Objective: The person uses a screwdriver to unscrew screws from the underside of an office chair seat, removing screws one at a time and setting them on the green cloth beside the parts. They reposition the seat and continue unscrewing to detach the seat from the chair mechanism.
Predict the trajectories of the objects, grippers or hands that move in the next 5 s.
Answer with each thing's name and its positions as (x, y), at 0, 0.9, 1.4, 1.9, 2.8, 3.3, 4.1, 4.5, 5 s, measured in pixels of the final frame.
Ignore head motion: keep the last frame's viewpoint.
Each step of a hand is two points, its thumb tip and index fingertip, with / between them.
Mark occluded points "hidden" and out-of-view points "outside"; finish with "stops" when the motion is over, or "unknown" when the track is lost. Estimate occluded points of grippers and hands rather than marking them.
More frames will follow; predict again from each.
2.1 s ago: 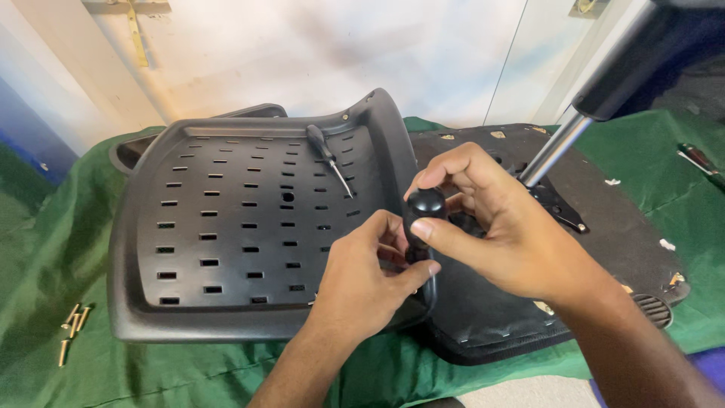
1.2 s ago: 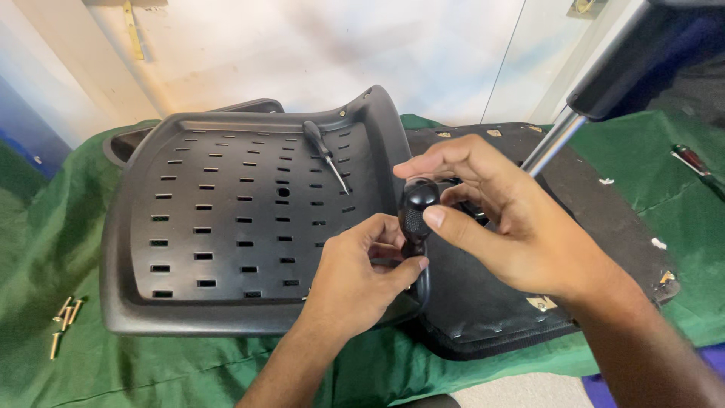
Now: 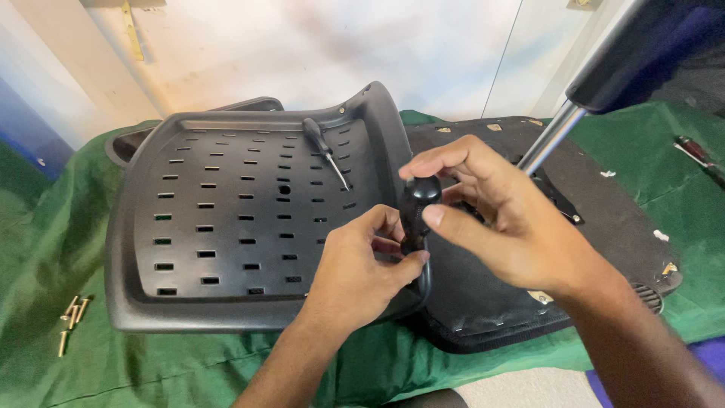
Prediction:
left hand: (426, 257)/(401, 243) (422, 259)/(418, 236) (418, 255)/(415, 234) (433, 256)/(409, 238) (422, 253)/(420, 227) (426, 255)/(411, 234) (413, 252)/(414, 234) (424, 256)/(404, 235) (428, 258)/(416, 220)
right hand: (431, 215)/(417, 174) (426, 209)/(415, 177) (438, 206)/(424, 177) (415, 210)/(423, 174) (443, 194)/(430, 166) (432, 203)/(429, 169) (428, 201)/(410, 172) (417, 208)/(423, 173) (413, 211)/(405, 187)

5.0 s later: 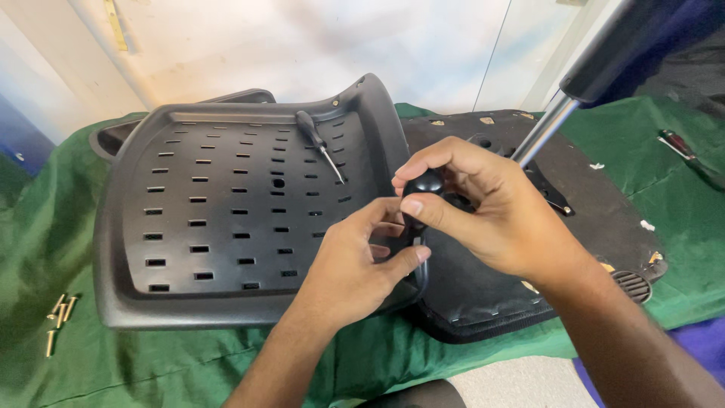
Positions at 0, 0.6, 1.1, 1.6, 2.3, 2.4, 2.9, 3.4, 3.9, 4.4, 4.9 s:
left hand: (423, 252)/(410, 214) (416, 247)/(417, 218) (418, 251)/(415, 227) (426, 254)/(414, 230) (429, 256)/(417, 234) (427, 253)/(420, 230) (419, 251)/(411, 228) (425, 251)/(406, 230) (424, 259)/(407, 229) (424, 255)/(419, 221) (420, 252)/(419, 225)
right hand: (409, 204)/(401, 180) (424, 203)/(411, 171) (438, 205)/(424, 173) (425, 211)/(423, 173) (443, 207)/(422, 182) (439, 210)/(418, 182) (442, 198)/(430, 171) (424, 201)/(425, 173) (423, 207)/(425, 179) (434, 200)/(423, 182) (443, 195)/(425, 178)

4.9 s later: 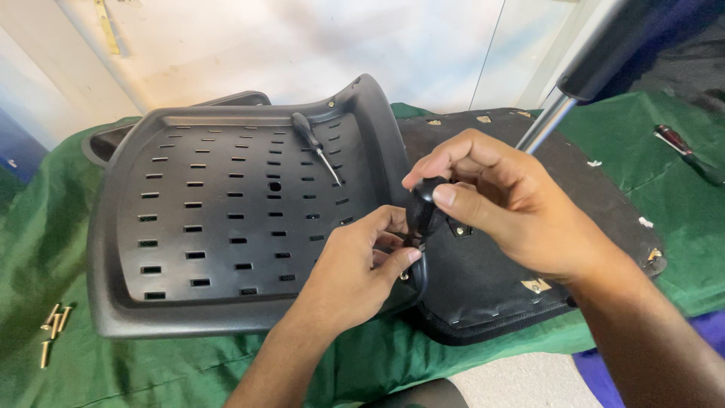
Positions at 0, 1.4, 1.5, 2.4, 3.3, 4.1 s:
right hand: (440, 197)/(422, 180) (437, 203)/(418, 174) (436, 209)/(426, 176) (425, 208)/(425, 177) (435, 196)/(419, 167) (434, 196)/(416, 179)

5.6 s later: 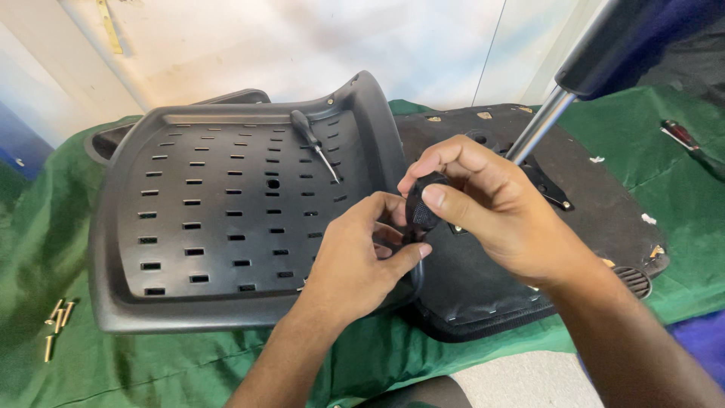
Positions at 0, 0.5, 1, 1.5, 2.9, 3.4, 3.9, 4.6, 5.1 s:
left hand: (424, 253)/(408, 217) (417, 247)/(414, 221) (425, 247)/(416, 222) (427, 249)/(411, 224) (431, 252)/(411, 221) (421, 246)/(417, 220) (422, 250)/(406, 237) (424, 254)/(416, 233) (430, 256)/(405, 233)
right hand: (429, 195)/(415, 180) (443, 185)/(428, 166) (444, 202)/(428, 157) (421, 206)/(422, 175) (431, 205)/(434, 166) (435, 195)/(428, 169) (435, 197)/(428, 163) (442, 201)/(436, 174) (419, 209)/(434, 176)

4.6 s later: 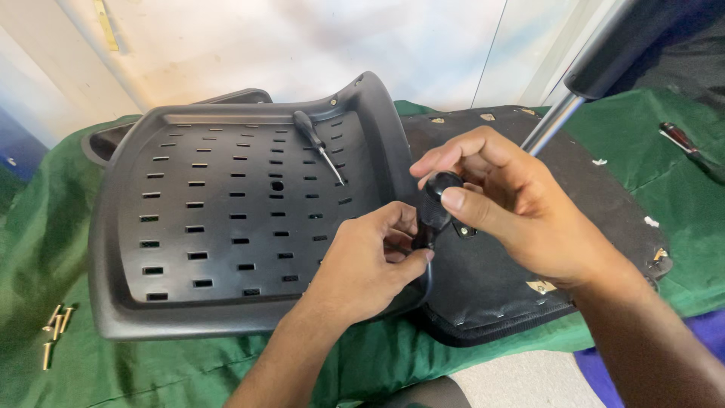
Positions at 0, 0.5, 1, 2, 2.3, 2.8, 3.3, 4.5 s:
left hand: (431, 257)/(422, 235) (436, 258)/(411, 235) (433, 254)/(426, 222) (434, 255)/(417, 234) (425, 254)/(425, 239) (427, 251)/(424, 226) (436, 253)/(413, 225) (427, 246)/(423, 218)
right hand: (452, 204)/(446, 176) (428, 212)/(443, 178) (439, 204)/(441, 173) (432, 208)/(436, 169) (444, 207)/(431, 175) (451, 203)/(447, 170) (427, 210)/(440, 169) (444, 197)/(429, 169)

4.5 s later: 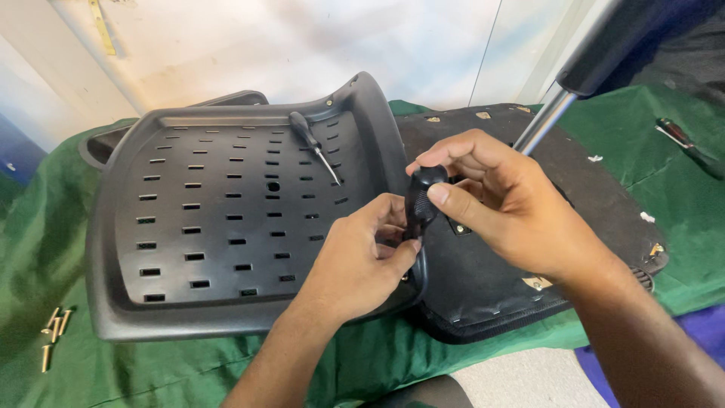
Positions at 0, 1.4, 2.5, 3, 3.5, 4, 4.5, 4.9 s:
left hand: (421, 245)/(417, 217) (421, 251)/(418, 235) (430, 250)/(407, 233) (426, 249)/(421, 218) (425, 251)/(417, 232) (433, 257)/(411, 234) (417, 248)/(419, 231) (425, 252)/(396, 235)
right hand: (436, 196)/(422, 168) (425, 198)/(412, 174) (410, 207)/(424, 180) (428, 200)/(417, 166) (438, 195)/(422, 166) (421, 207)/(415, 182) (438, 198)/(416, 163) (425, 203)/(421, 172)

